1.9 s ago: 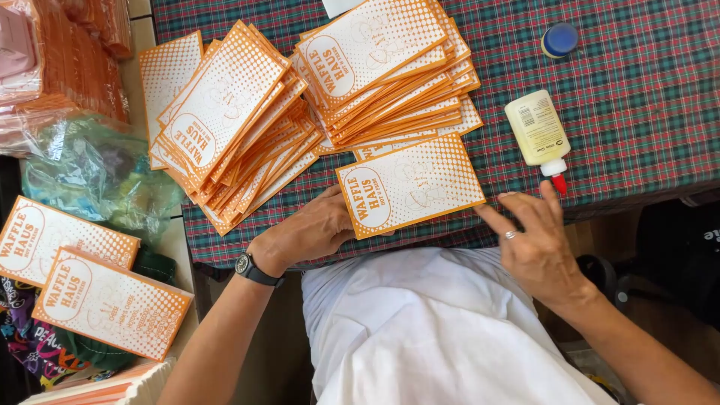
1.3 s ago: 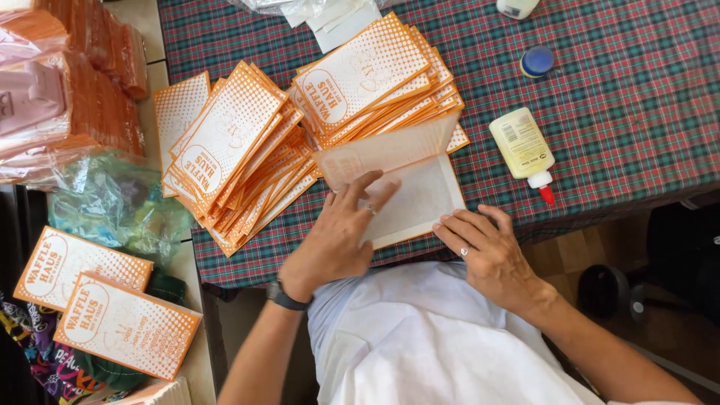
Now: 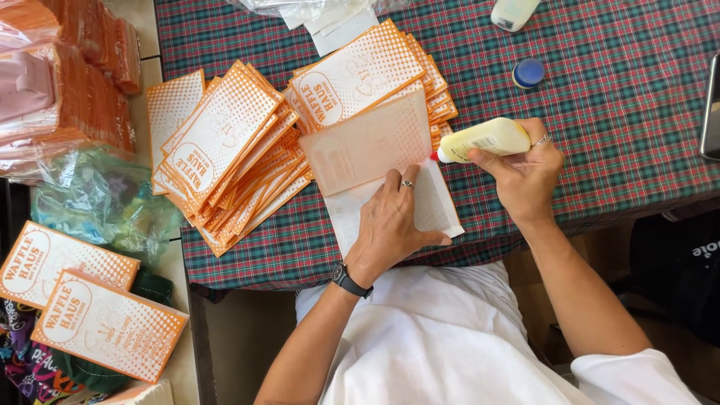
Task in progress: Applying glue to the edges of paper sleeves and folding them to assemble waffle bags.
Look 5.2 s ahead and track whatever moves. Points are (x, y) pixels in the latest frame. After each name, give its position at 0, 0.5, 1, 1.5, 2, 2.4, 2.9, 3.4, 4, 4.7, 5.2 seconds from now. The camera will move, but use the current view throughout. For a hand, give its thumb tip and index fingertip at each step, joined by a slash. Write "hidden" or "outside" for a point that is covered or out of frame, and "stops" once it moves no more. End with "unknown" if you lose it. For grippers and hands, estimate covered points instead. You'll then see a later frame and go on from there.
glue bottle with red nozzle: (484, 141) (516, 200) (495, 210) (379, 245) (516, 164) (516, 157) stops
orange and white waffle paper sleeve: (380, 175) (378, 176) (378, 178) (377, 177) (374, 178) (382, 173) (399, 200) (392, 207) stops
left hand: (441, 245)/(415, 165) (444, 242)/(412, 167) (421, 227)/(414, 172) (398, 190)/(411, 177) (399, 175)/(389, 146) (390, 151)/(338, 108) (404, 202)/(380, 173) (372, 262)/(375, 251) (355, 249)/(366, 238) (357, 245)/(360, 234) (357, 246)/(361, 242)
right hand: (469, 150)/(497, 131) (505, 212)/(525, 191) (485, 223)/(507, 202) (372, 258)/(385, 233) (514, 159)/(538, 125) (526, 146)/(549, 118) (547, 143)/(558, 125) (453, 233)/(446, 236) (447, 230)/(439, 230) stops

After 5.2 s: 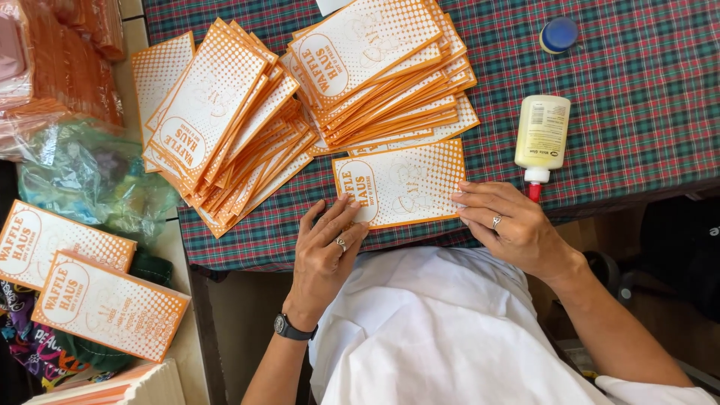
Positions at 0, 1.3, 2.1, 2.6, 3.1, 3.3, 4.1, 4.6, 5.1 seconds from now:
orange and white waffle paper sleeve: (399, 185) (399, 188) (401, 187) (396, 188) (405, 194) (408, 197) (211, 101) (217, 109) (217, 109)
orange and white waffle paper sleeve: (366, 47) (366, 47) (366, 47) (366, 47) (366, 47) (358, 44) (403, 194) stops
left hand: (364, 230)/(368, 226) (418, 218)/(405, 207) (341, 187)/(327, 158) (419, 212)/(369, 154) (434, 246)/(403, 165) (428, 244)/(414, 176) (248, 125)/(203, 93) (396, 236)/(394, 208) (381, 221)/(374, 227)
right hand: (458, 214)/(454, 214) (468, 214)/(445, 153) (460, 215)/(443, 150) (459, 217)/(443, 145) (419, 80)/(395, 50) (423, 70)/(379, 32) (463, 207)/(449, 201) (500, 200)/(475, 183) (501, 188)/(494, 180)

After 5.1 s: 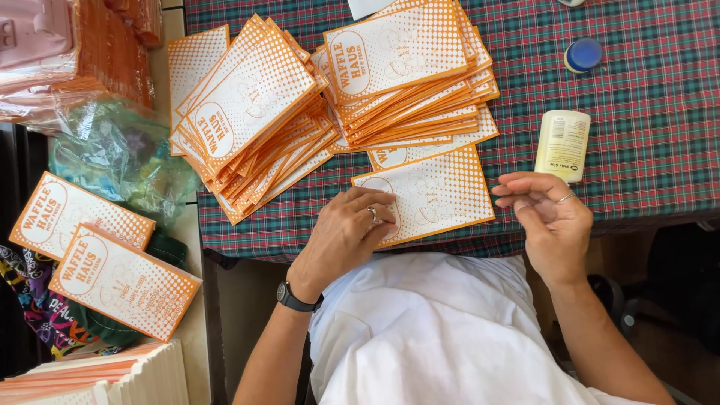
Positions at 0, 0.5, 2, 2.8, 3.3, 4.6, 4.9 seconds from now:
glue bottle with red nozzle: (562, 147) (562, 147) (580, 141) (536, 143) (554, 174) (521, 214) (439, 220)
orange and white waffle paper sleeve: (424, 196) (423, 194) (414, 178) (414, 159) (410, 147) stops
left hand: (396, 221)/(389, 227) (396, 235)/(394, 235) (454, 204)/(442, 162) (454, 236)/(448, 144) (460, 240)/(449, 143) (429, 216)/(451, 148) (430, 170)/(444, 155)
right hand: (516, 199)/(510, 190) (518, 197)/(510, 189) (556, 163)/(577, 127) (513, 154)/(547, 137) (533, 188)/(564, 170) (503, 225)/(531, 210) (424, 231)/(442, 211)

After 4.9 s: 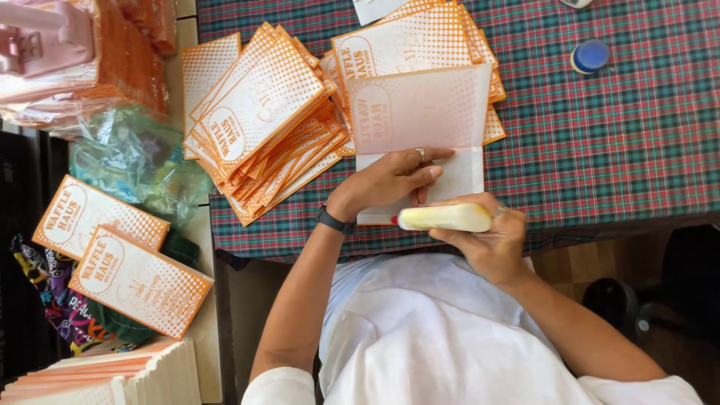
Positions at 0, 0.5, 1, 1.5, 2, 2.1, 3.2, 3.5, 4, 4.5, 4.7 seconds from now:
glue bottle with red nozzle: (446, 218) (532, 147) (570, 142) stops
orange and white waffle paper sleeve: (419, 147) (418, 147) (429, 161) (437, 182) (426, 183) stops
left hand: (437, 169)/(451, 154) (449, 183)/(451, 170) (440, 122)/(425, 68) (427, 226)/(441, 218) (420, 225)/(422, 218) (419, 225)/(421, 215) (403, 221)/(407, 205) (343, 205)/(358, 193) (384, 224)/(389, 210) (392, 225)/(391, 212) (394, 214)/(386, 211)
right hand: (431, 229)/(448, 209) (533, 155)/(569, 114) (579, 140)/(621, 94) (527, 225)/(527, 203) (484, 213)/(477, 213) (484, 214)/(477, 214) (481, 217)/(474, 215) (480, 222)/(475, 215) (501, 222)/(478, 207) (491, 227)/(483, 218) (479, 209)/(481, 208)

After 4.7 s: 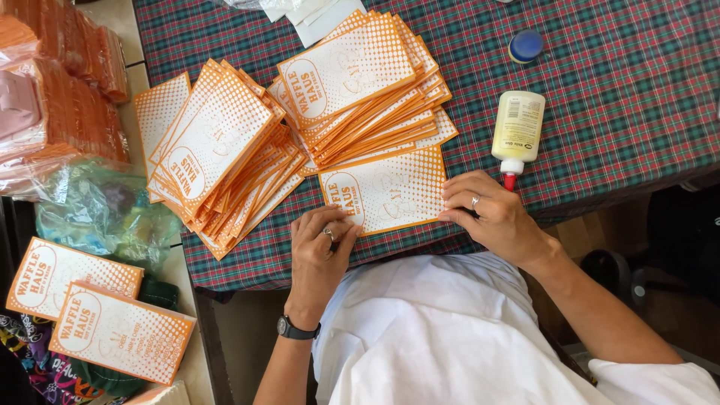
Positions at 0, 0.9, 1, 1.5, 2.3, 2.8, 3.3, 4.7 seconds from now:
orange and white waffle paper sleeve: (384, 190) (385, 194) (384, 193) (383, 193) (220, 166) (210, 135) stops
orange and white waffle paper sleeve: (347, 70) (347, 70) (347, 70) (347, 70) (377, 147) (391, 193) stops
left hand: (360, 227)/(352, 225) (418, 185)/(421, 175) (396, 190)/(395, 157) (363, 212)/(313, 172) (185, 192)/(194, 145) (400, 244)/(390, 197) (367, 208)/(372, 204) (449, 228)/(434, 177)
right hand: (441, 210)/(442, 208) (446, 217)/(428, 151) (438, 222)/(426, 153) (438, 220)/(427, 151) (421, 166)/(403, 164) (482, 209)/(453, 165) (474, 199)/(440, 202) (461, 202)/(456, 194)

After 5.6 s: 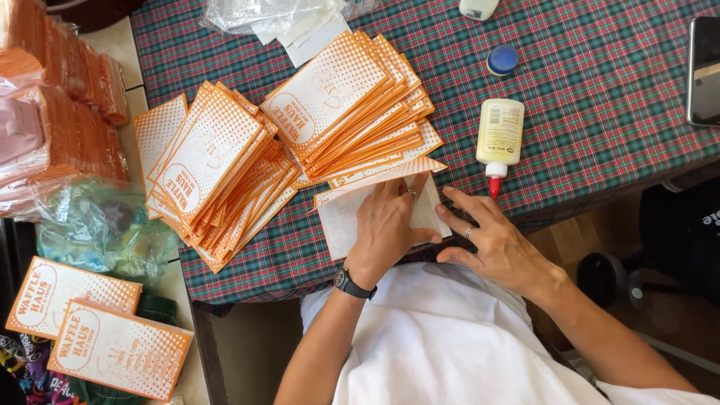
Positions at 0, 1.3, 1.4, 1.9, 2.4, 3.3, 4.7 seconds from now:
glue bottle with red nozzle: (499, 135) (479, 141) (475, 150) (474, 148) (513, 192) (419, 226) (506, 143)
orange and white waffle paper sleeve: (381, 206) (366, 175) (365, 175) (366, 175) (366, 176) (361, 177) (385, 197)
left hand: (436, 240)/(422, 175) (436, 224)/(405, 154) (435, 227)/(406, 159) (431, 253)/(405, 169) (437, 241)/(405, 178) (390, 201)/(402, 181) (368, 234)/(386, 220)
right hand: (435, 254)/(436, 209) (474, 155)/(497, 129) (468, 164)/(490, 142) (465, 158)/(487, 138) (508, 203)/(529, 182) (419, 238)/(436, 218) (492, 180)/(491, 173)

